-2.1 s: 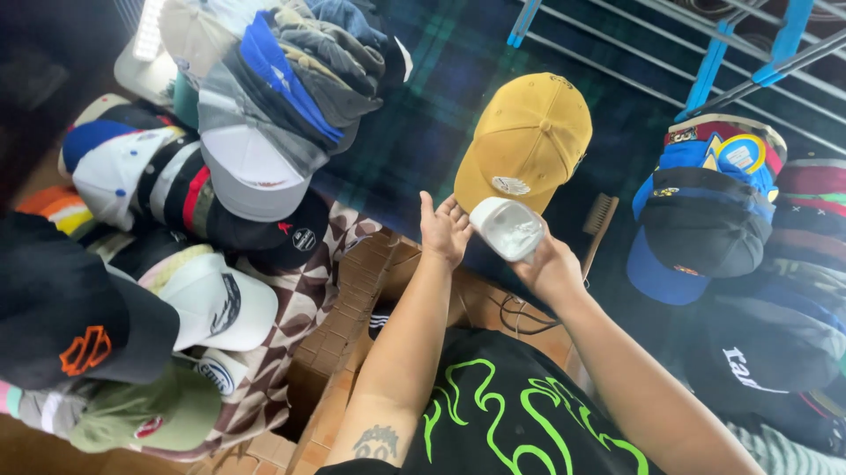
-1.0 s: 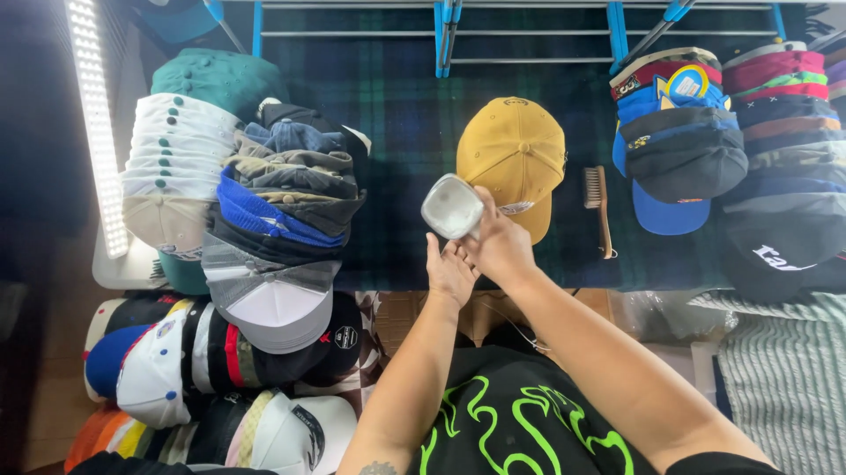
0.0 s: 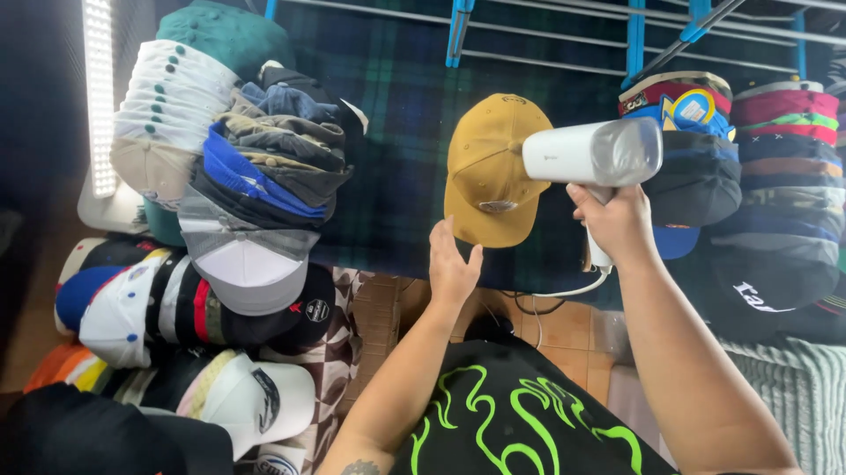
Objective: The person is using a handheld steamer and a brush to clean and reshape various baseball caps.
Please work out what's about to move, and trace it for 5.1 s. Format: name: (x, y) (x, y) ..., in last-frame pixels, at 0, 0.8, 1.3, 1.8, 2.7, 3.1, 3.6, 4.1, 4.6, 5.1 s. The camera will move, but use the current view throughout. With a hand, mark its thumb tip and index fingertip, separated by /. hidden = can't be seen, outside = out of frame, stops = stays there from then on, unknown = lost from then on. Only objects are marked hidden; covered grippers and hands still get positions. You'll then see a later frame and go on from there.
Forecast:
mustard yellow baseball cap: (497, 166) (497, 169) (493, 164) (498, 167) (502, 161) (511, 153) (531, 174) (572, 141) (538, 90) (544, 109)
white handheld steamer: (592, 156) (637, 200) (593, 197) (597, 166) (604, 172) (615, 171) (658, 157) (724, 98) (826, 76) (654, 160)
left hand: (477, 248)/(448, 215) (474, 231)/(465, 224) (443, 198)/(430, 197) (445, 157)/(446, 165) (453, 123)/(452, 137) (466, 105)/(460, 114) (462, 116)/(467, 126) (546, 249)/(541, 201) (514, 174)/(509, 169) (493, 141)/(499, 130)
right hand: (569, 184)/(591, 188) (631, 226)/(622, 223) (591, 229)/(561, 196) (581, 195)/(574, 177) (576, 193)/(558, 167) (587, 197)/(566, 169) (632, 195)/(620, 178) (693, 146)/(678, 130) (772, 147)/(761, 71) (616, 194)/(612, 213)

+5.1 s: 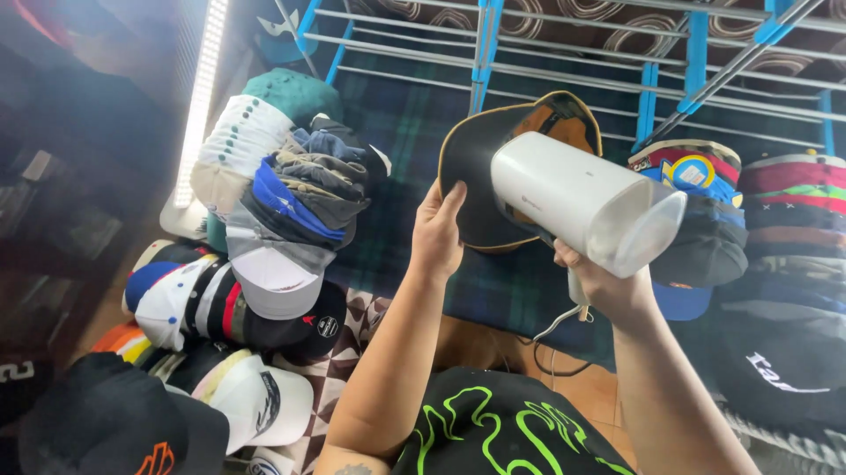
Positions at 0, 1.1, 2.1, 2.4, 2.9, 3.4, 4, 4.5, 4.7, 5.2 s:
mustard yellow baseball cap: (509, 158) (527, 203) (570, 219) (585, 198) (587, 169) (572, 171) (527, 154) (490, 142) (492, 147) (511, 143)
white handheld steamer: (586, 202) (602, 197) (628, 191) (605, 205) (578, 215) (562, 235) (536, 219) (513, 239) (533, 241) (530, 252)
left hand: (461, 180)/(468, 172) (488, 209)/(494, 178) (528, 219)/(535, 180) (526, 213)/(530, 173) (508, 175)/(523, 151) (501, 165)/(509, 166) (446, 172)/(466, 170) (403, 164)/(429, 153) (403, 163)/(431, 154) (420, 160)/(450, 151)
right hand: (554, 229)/(552, 245) (559, 234)/(572, 233) (610, 212)/(634, 209) (607, 229)/(631, 224) (597, 254)/(604, 262) (586, 253)/(594, 267) (550, 252)/(552, 259) (524, 277)/(530, 278) (535, 276)/(547, 278) (526, 291)/(535, 295)

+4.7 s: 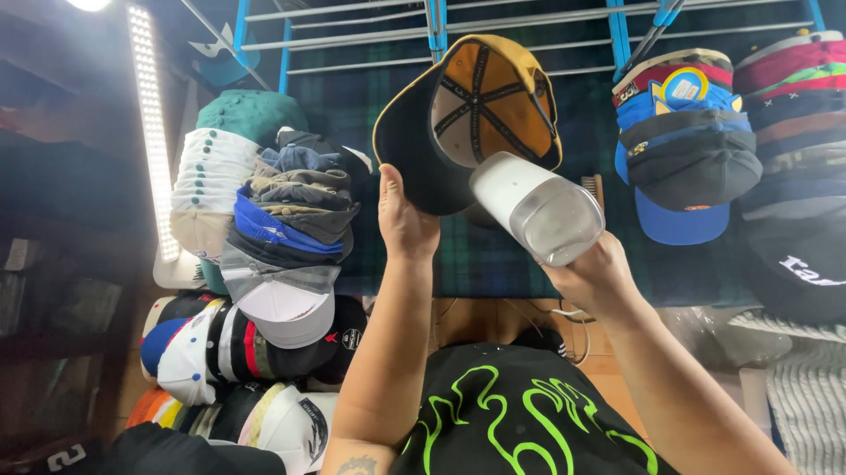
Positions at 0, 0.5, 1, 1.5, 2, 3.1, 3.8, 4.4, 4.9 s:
mustard yellow baseball cap: (469, 121) (489, 112) (564, 114) (598, 112) (597, 119) (484, 197) (482, 149) (439, 60) (352, 94)
white handheld steamer: (535, 207) (537, 219) (622, 198) (616, 206) (610, 180) (580, 163) (684, 161) (587, 124) (385, 222)
left hand: (380, 163)/(407, 146) (398, 156)/(426, 137) (467, 150)/(495, 131) (503, 149)/(532, 147) (514, 167)/(527, 147) (446, 205)/(440, 176) (424, 179)/(425, 175) (382, 131)/(388, 118) (308, 159)/(309, 148)
right hand: (546, 243)/(560, 242) (542, 261)/(552, 263) (598, 227)/(616, 226) (618, 241)/(636, 247) (616, 218)/(630, 221) (552, 200)/(556, 228) (675, 199)/(629, 182) (567, 184)/(559, 156) (416, 234)/(417, 199)

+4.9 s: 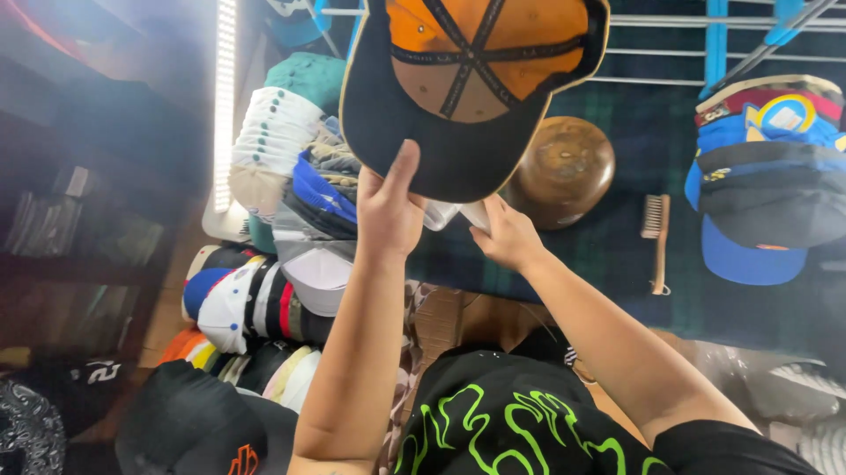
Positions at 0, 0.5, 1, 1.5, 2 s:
mustard yellow baseball cap: (463, 79) (415, 130) (531, 116) (775, 58) outside
white handheld steamer: (446, 212) (480, 222) (471, 204) stops
left hand: (402, 140)/(407, 129) (386, 182)/(387, 176) (468, 163)/(465, 183) (698, 155)/(716, 128) (831, 124)/outside
right hand: (472, 229)/(479, 194) (478, 236)/(486, 211) (578, 146)/(661, 70) (698, 110)/(696, 106) (816, 65)/(804, 46)

